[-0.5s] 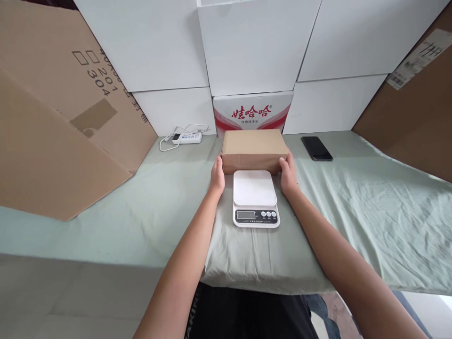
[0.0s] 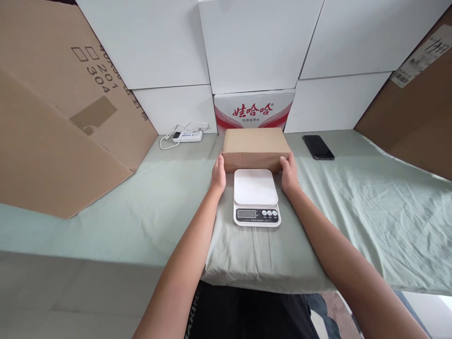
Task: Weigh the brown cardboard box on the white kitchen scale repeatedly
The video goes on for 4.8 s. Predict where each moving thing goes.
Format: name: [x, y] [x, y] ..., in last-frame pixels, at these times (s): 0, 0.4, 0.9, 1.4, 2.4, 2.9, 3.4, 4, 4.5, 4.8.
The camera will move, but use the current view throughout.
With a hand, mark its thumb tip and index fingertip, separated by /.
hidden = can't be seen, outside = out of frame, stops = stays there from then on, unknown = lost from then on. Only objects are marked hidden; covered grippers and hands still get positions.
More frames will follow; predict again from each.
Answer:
small brown cardboard box: [256, 150] [255, 150] [264, 146] [262, 171] stops
right hand: [280, 154]/[278, 145] [274, 157]/[277, 145] [290, 170]/[301, 141] [287, 192]/[301, 162] [286, 190]/[300, 160] [288, 190]/[302, 160] [311, 184]/[316, 158] [315, 179]/[307, 163] [314, 179]/[304, 165] [312, 179]/[303, 165]

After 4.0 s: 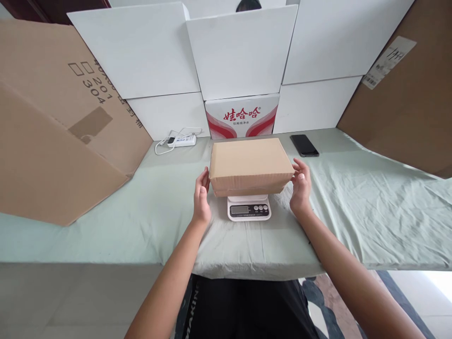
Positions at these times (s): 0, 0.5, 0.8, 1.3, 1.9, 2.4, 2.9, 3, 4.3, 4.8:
small brown cardboard box: [251, 167] [251, 167] [251, 167] [250, 168] [252, 126] [244, 148] [243, 149] [243, 149] [246, 149] [247, 149]
left hand: [201, 186]/[207, 170] [202, 185]/[210, 170] [205, 184]/[213, 171] [207, 185]/[217, 171] [197, 155]/[212, 145] [212, 154]/[219, 150] [212, 154]/[217, 150] [213, 153]/[217, 150] [214, 153]/[221, 149] unknown
right hand: [299, 173]/[292, 160] [297, 173]/[290, 162] [296, 174]/[289, 162] [292, 177]/[289, 158] [291, 158]/[299, 124] [264, 157]/[272, 138] [259, 172]/[275, 147] [253, 195]/[266, 162] [262, 160]/[265, 148] [265, 161]/[272, 145]

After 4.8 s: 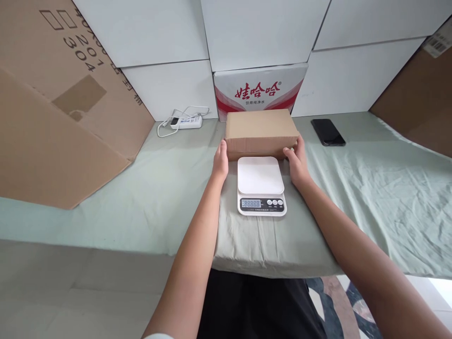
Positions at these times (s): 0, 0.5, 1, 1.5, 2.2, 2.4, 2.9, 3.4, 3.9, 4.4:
small brown cardboard box: [261, 134] [264, 126] [274, 154] [268, 157] stops
right hand: [282, 149]/[292, 130] [287, 149]/[303, 118] [294, 188]/[326, 151] [299, 183]/[322, 150] [333, 171]/[327, 154] [331, 171]/[321, 155] [328, 170]/[316, 159] [329, 169]/[314, 160] stops

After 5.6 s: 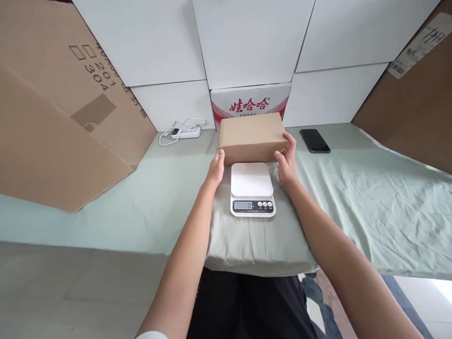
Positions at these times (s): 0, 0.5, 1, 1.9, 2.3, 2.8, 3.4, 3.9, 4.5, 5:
small brown cardboard box: [252, 138] [252, 143] [252, 139] [253, 161] stops
right hand: [273, 154]/[281, 135] [282, 149]/[288, 137] [274, 150]/[281, 128] [283, 185]/[294, 154] [294, 181]/[303, 153] [293, 184]/[303, 155] [291, 182]/[295, 155] [294, 181]/[301, 154] [294, 178]/[297, 154] [293, 179]/[295, 154]

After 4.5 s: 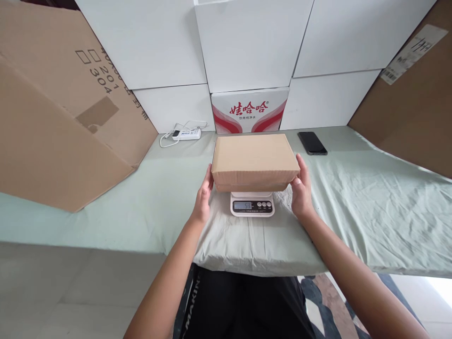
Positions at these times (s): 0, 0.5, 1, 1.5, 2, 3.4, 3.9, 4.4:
small brown cardboard box: [255, 163] [255, 163] [254, 163] [262, 119] [253, 146] [251, 146] [254, 136] [253, 167]
left hand: [203, 187]/[214, 164] [203, 187]/[216, 165] [207, 188]/[222, 168] [211, 144]/[224, 127] [217, 149]/[227, 146] [221, 151]/[229, 150] [215, 159]/[222, 146] unknown
right hand: [293, 179]/[296, 155] [291, 179]/[293, 156] [292, 181]/[293, 156] [292, 146]/[304, 118] [273, 152]/[283, 135] [274, 151]/[282, 137] [283, 155]/[297, 129] [283, 182]/[295, 157]

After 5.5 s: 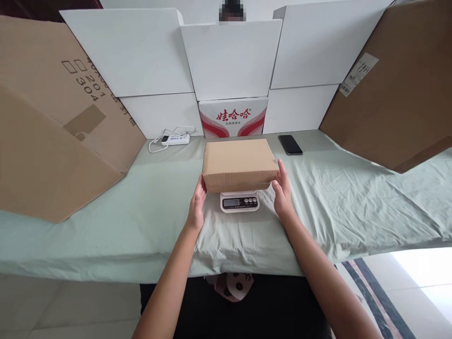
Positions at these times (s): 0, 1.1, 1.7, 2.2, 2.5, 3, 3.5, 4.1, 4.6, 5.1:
small brown cardboard box: [240, 166] [237, 147] [237, 148] [236, 148] [236, 145] [239, 157] [238, 163] stops
left hand: [196, 191]/[203, 173] [195, 152]/[199, 149] [204, 153]/[208, 150] [209, 155]/[214, 151] [209, 155]/[213, 149] [205, 177]/[209, 164] [205, 182]/[208, 172] [203, 184]/[206, 172] [200, 183]/[203, 167] [200, 184]/[204, 166]
right hand: [273, 178]/[277, 157] [271, 151]/[284, 138] [258, 155]/[263, 141] [252, 156]/[262, 139] [252, 155]/[264, 137] [261, 174]/[275, 150] [261, 181]/[273, 158] [263, 181]/[275, 158] [268, 179]/[277, 156] [268, 179]/[278, 157]

